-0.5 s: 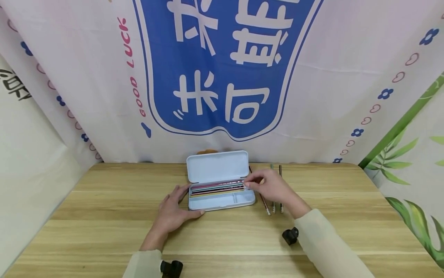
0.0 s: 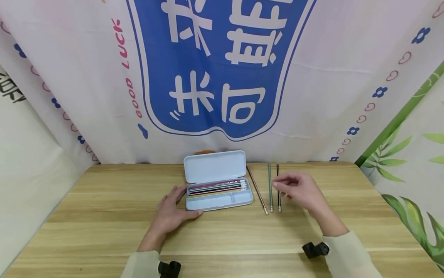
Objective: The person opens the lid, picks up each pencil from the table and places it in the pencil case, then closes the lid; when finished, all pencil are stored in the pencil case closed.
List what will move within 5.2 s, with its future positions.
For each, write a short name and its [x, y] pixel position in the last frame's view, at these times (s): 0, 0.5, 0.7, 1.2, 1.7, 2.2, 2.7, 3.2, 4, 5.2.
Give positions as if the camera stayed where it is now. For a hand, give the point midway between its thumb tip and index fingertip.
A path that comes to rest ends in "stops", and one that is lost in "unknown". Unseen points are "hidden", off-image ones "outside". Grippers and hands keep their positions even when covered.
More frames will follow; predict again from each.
black pencil: [279, 188] [279, 188] [279, 188] [280, 188] [286, 188] [290, 179] [287, 176] [268, 173] [229, 187] [215, 192]
right hand: [266, 183] [275, 196] [275, 197] [277, 200] [287, 204] [289, 198] [288, 196] [277, 194] [251, 184] [233, 186]

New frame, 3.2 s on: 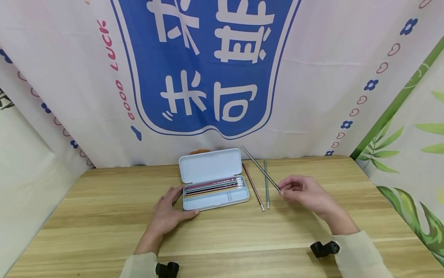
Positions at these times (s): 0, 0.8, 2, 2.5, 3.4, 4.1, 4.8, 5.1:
black pencil: [263, 171] [225, 186] [211, 191] stops
right hand: [272, 191] [246, 182] [229, 184] [232, 182] [261, 185] [262, 193] [267, 200] [271, 201]

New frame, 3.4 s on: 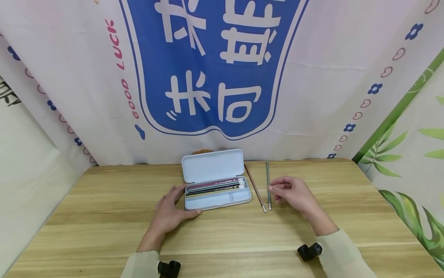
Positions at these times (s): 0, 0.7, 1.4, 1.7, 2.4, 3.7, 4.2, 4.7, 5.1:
teal pencil: [268, 185] [269, 186] [271, 186] [274, 187] [275, 186] [233, 174] [215, 187] stops
right hand: [263, 186] [264, 194] [268, 201] [273, 202] [276, 198] [251, 177] [231, 182] [227, 184] [233, 178]

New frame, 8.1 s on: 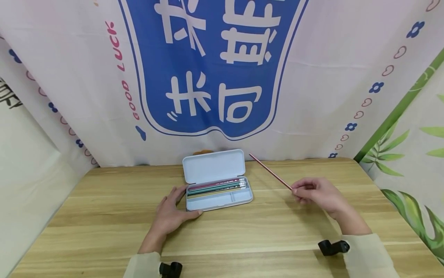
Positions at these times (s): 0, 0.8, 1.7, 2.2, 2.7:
red pencil: [273, 173] [228, 179] [215, 186] [215, 187] hidden
light blue pencil case lid: [214, 166] [214, 166] [214, 166] [214, 166] [215, 182]
right hand: [284, 190] [248, 179] [232, 180] [238, 164] [238, 173]

